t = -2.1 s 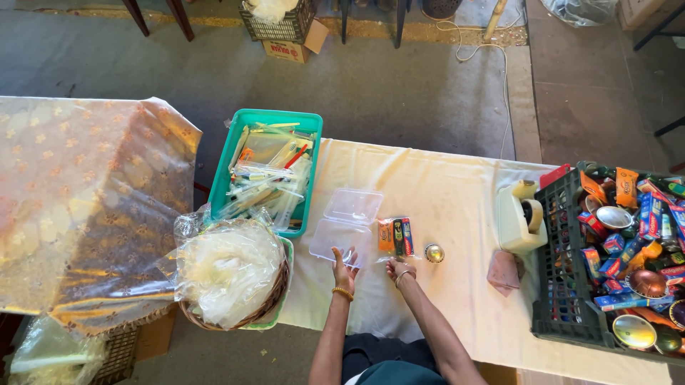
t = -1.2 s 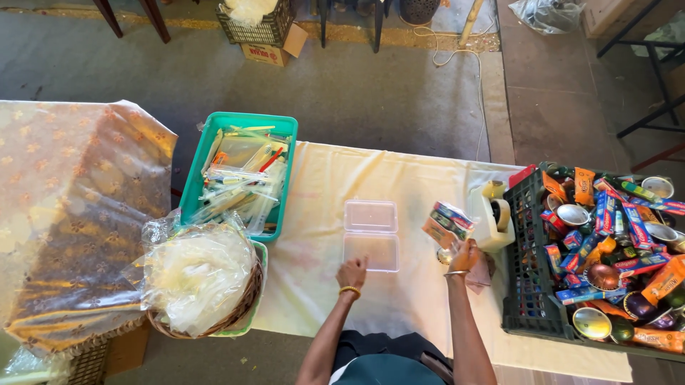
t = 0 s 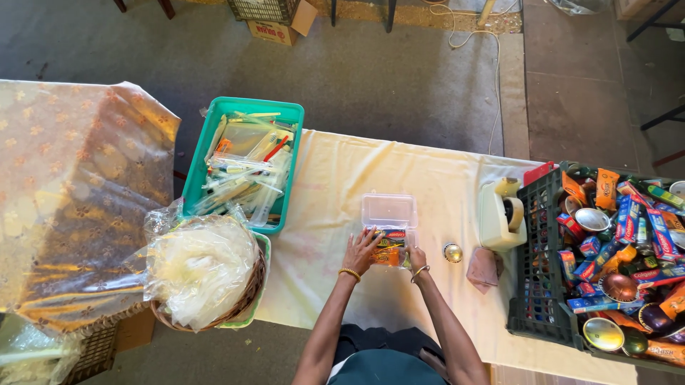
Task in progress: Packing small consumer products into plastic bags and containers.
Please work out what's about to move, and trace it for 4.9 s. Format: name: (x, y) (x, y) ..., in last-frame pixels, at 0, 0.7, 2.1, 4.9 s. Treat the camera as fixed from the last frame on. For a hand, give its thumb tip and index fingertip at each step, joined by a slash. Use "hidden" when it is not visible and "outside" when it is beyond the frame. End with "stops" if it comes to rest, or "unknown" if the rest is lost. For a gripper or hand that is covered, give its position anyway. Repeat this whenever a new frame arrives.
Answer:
left hand: (376, 260)/(383, 233) (369, 250)/(378, 234) stops
right hand: (407, 246)/(404, 247) (395, 250)/(402, 253) (394, 253)/(392, 231) unknown

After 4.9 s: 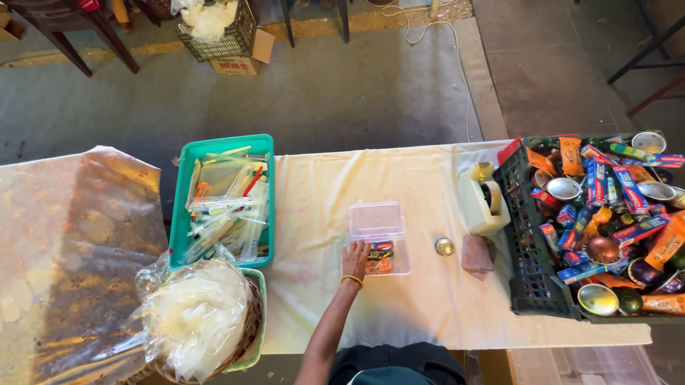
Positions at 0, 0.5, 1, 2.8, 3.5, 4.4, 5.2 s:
left hand: (363, 255)/(368, 239) (372, 259)/(375, 240) (370, 267)/(377, 241) (440, 360)/(436, 357) (383, 272)/(376, 246) (353, 253)/(344, 246) (360, 258)/(349, 248)

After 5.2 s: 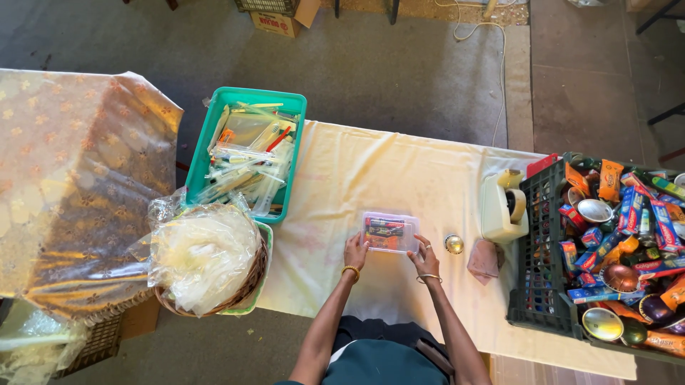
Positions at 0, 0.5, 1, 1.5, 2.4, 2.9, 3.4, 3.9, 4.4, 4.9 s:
clear plastic box with hinged lid: (389, 232) (394, 234) (394, 239) (388, 235) (422, 202) (454, 162) (459, 161) stops
clear plastic packet of toiletries: (384, 233) (390, 235) (388, 240) (382, 237) (416, 202) (449, 161) (453, 160) stops
blue and red toothpaste carton: (625, 209) (625, 209) (625, 209) (625, 209) (625, 209) (625, 209) (625, 209) (625, 209) (627, 193) (630, 200)
left hand: (368, 242)/(360, 230) (378, 243)/(362, 229) (377, 248)/(364, 235) (377, 250)/(358, 231) (378, 278)/(352, 233) stops
right hand: (406, 252)/(417, 234) (422, 249)/(429, 240) (422, 257)/(425, 251) (402, 248)/(418, 250) (409, 225)/(413, 204) (437, 188)/(450, 165) (434, 185)/(451, 160) (446, 176)/(467, 156) (600, 210)/(624, 192) (619, 217)/(642, 218)

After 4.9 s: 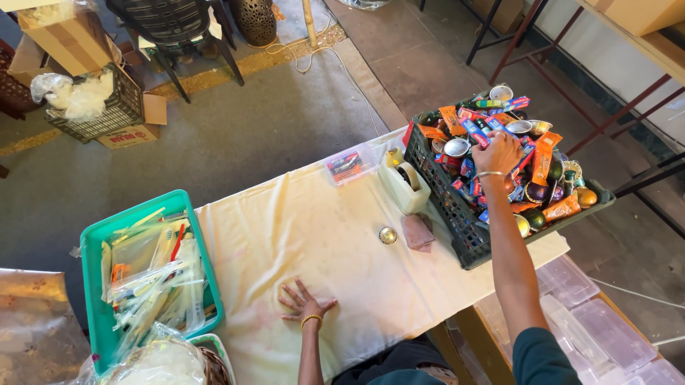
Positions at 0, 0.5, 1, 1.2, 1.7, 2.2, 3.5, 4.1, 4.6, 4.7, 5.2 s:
blue and red toothpaste carton: (475, 133) (345, 261) (324, 244) stops
small dark green bottle: (491, 140) (491, 140) (489, 135) (488, 135) (365, 243) (335, 260) stops
right hand: (474, 148)/(487, 141) (357, 264)/(362, 254) (493, 145)/(502, 134) (488, 145)/(497, 135) (370, 238)/(374, 232) (440, 202)/(447, 191) (402, 241)/(407, 230) (514, 171)/(525, 156) (500, 163)/(503, 166) (502, 160)/(504, 162) (536, 154)/(536, 157)

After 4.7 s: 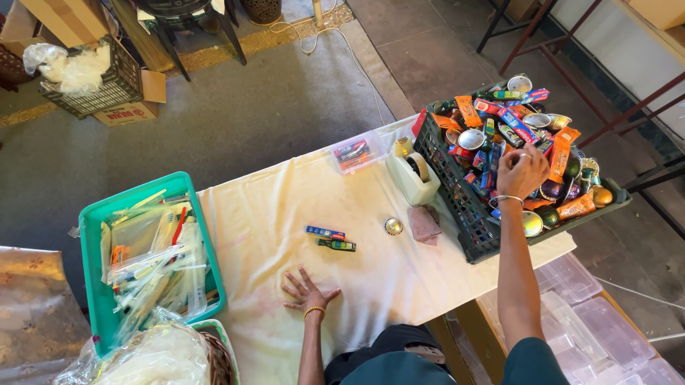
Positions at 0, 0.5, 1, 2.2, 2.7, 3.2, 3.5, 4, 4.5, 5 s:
blue and red toothpaste carton: (325, 233) (325, 233) (325, 233) (325, 246) (321, 232) (326, 256) (325, 263) (337, 271) (340, 272) (344, 266)
small orange tube: hidden (528, 150) (443, 189) (351, 242) stops
pinkish-brown cloth: (424, 224) (424, 224) (424, 224) (409, 241) (324, 249) (334, 243) (327, 239) (352, 246) (355, 250) (361, 246)
left hand: (342, 291)/(297, 266) (342, 291)/(297, 265) (343, 292)/(298, 267) (316, 251)/(314, 244) (325, 252)/(330, 248) (331, 270)/(327, 252) (336, 271)/(323, 256) (344, 281)/(339, 266) (336, 278)/(338, 270) (344, 278)/(340, 264)
right hand: (508, 152)/(511, 155) (545, 147)/(545, 150) (450, 183)/(451, 187) (403, 241)/(413, 238) (324, 252)/(317, 239) (336, 230)/(343, 222) (326, 243)/(330, 225) (345, 238)/(343, 244) (349, 241)/(348, 246) (361, 230)/(357, 233)

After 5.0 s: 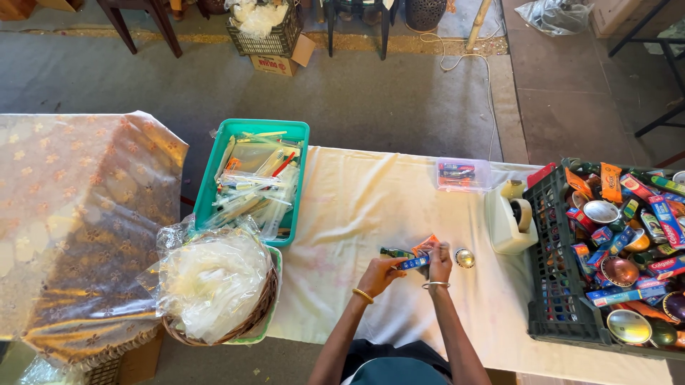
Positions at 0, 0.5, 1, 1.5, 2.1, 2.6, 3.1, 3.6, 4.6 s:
blue and red toothpaste carton: (413, 263) (412, 248) (409, 270) (404, 258) (405, 264) (398, 261) (415, 240) (407, 256) (391, 258)
pinkish-brown cloth: (435, 255) (417, 258) (426, 249) (429, 243) (423, 248) (424, 255) (418, 245) (429, 236) (420, 241)
left hand: (405, 275)/(406, 260) (404, 269)/(403, 259) (405, 276)/(406, 265) (394, 262)/(398, 272) (400, 266)/(401, 277) (385, 254)/(386, 269) (402, 266)/(401, 254) (408, 268)/(400, 256) (398, 262)/(395, 266)
right hand: (438, 241)/(431, 243) (425, 242)/(402, 243) (426, 239)/(421, 244) (422, 235)/(420, 240) (415, 240)/(412, 247) (418, 248)/(416, 257) (413, 238)/(405, 240) (422, 226)/(417, 234) (402, 236)/(403, 242)

